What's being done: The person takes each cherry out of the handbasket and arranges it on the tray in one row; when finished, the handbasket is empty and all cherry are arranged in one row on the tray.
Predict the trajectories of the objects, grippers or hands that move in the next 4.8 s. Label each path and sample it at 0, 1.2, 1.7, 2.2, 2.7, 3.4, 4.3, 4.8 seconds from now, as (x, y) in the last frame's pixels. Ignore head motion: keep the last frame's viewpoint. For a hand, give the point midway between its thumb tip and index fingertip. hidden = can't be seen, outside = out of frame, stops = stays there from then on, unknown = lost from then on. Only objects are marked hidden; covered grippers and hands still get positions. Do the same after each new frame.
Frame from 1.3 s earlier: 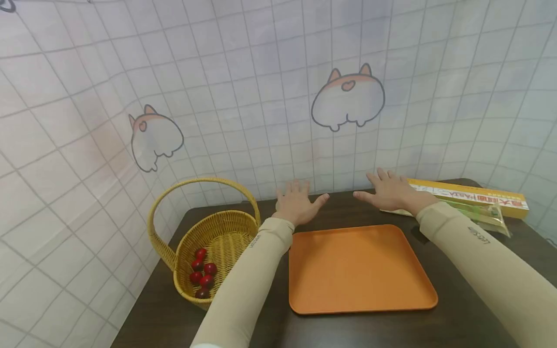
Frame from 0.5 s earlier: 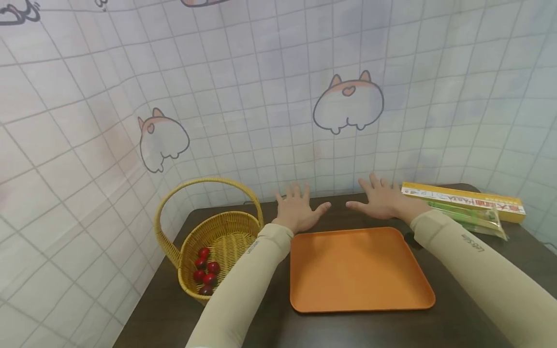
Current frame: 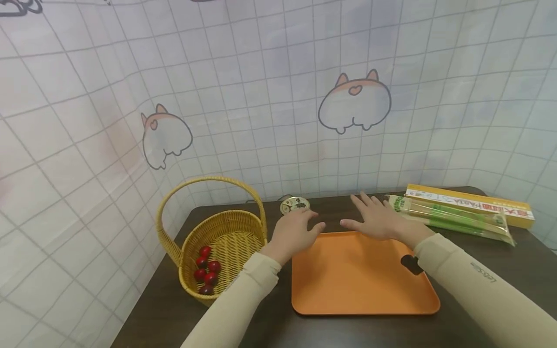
yellow wicker basket: (223, 255) (228, 257) (240, 253) stops
dark red cherry: (206, 289) (206, 289) (206, 289) (206, 289) (206, 289) (236, 276) (244, 261) (265, 247)
left hand: (318, 216) (191, 234) (209, 244) (209, 249) stops
right hand: (345, 207) (317, 254) (282, 249) (242, 251) (236, 276) (234, 284) (240, 269) (261, 254)

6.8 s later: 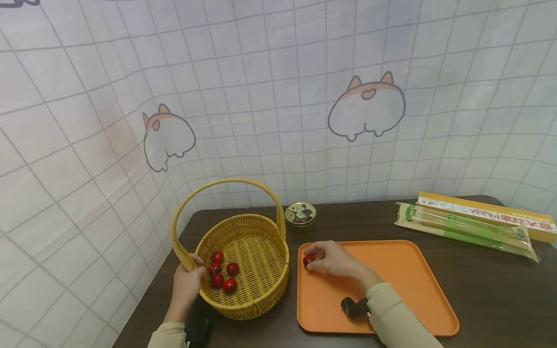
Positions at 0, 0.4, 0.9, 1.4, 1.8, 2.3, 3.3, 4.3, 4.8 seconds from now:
red cherry: (230, 285) (230, 285) (230, 285) (230, 285) (230, 285) (229, 288) (235, 298) (252, 272) (277, 267)
right hand: (304, 258) (306, 253) (288, 246) (246, 269) (233, 277) (233, 283) (237, 296) (252, 271) (277, 266)

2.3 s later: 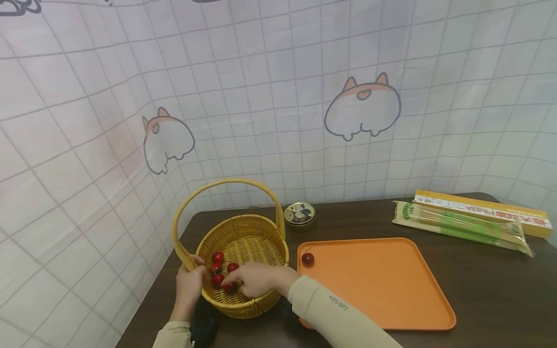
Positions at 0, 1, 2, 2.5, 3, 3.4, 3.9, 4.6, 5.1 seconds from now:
red cherry: (230, 287) (236, 297) (252, 271) (277, 265) (308, 248) (320, 247) (323, 254) (322, 257) (321, 258)
right hand: (234, 283) (237, 295) (252, 270) (276, 264) (306, 249) (317, 246) (322, 252) stops

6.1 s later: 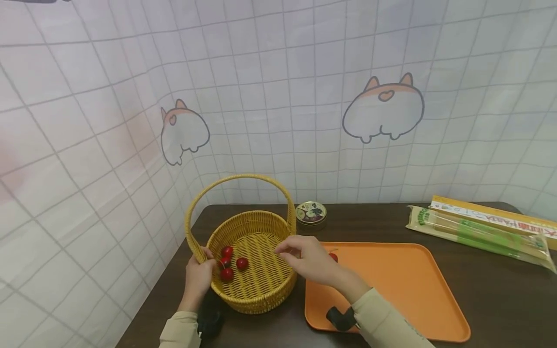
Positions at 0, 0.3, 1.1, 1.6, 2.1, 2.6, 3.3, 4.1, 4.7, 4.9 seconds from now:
red cherry: (242, 264) (242, 264) (242, 263) (241, 269) (238, 280) (237, 286) (242, 287) (268, 262) (293, 250) (307, 248)
right hand: (277, 252) (257, 261) (241, 259) (242, 266) (242, 274) (240, 279) (241, 286) (264, 262) (289, 250) (303, 247)

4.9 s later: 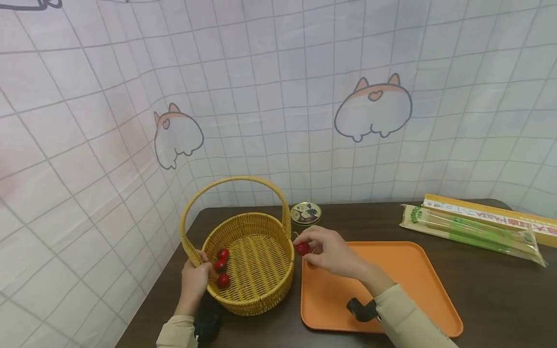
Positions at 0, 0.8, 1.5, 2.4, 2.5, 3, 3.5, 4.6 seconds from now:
red cherry: (302, 248) (343, 243) (345, 254) (342, 258) stops
right hand: (297, 248) (337, 242) (339, 252) (335, 256) (335, 255) (342, 247) (315, 243) (235, 271)

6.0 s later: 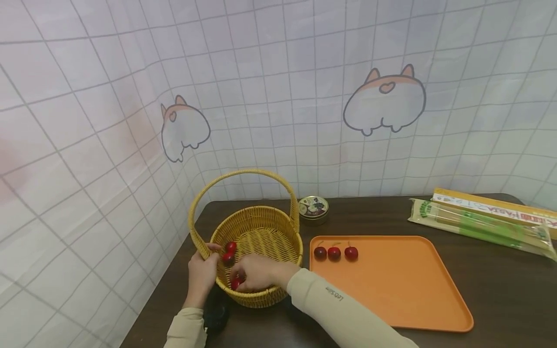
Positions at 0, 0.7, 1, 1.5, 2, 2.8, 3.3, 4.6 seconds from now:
red cherry: (237, 282) (249, 269) (257, 264) (280, 260) (308, 250) (346, 231) (368, 226) (368, 251)
right hand: (236, 282) (247, 267) (256, 264) (277, 258) (304, 249) (340, 231) (361, 226) (362, 248)

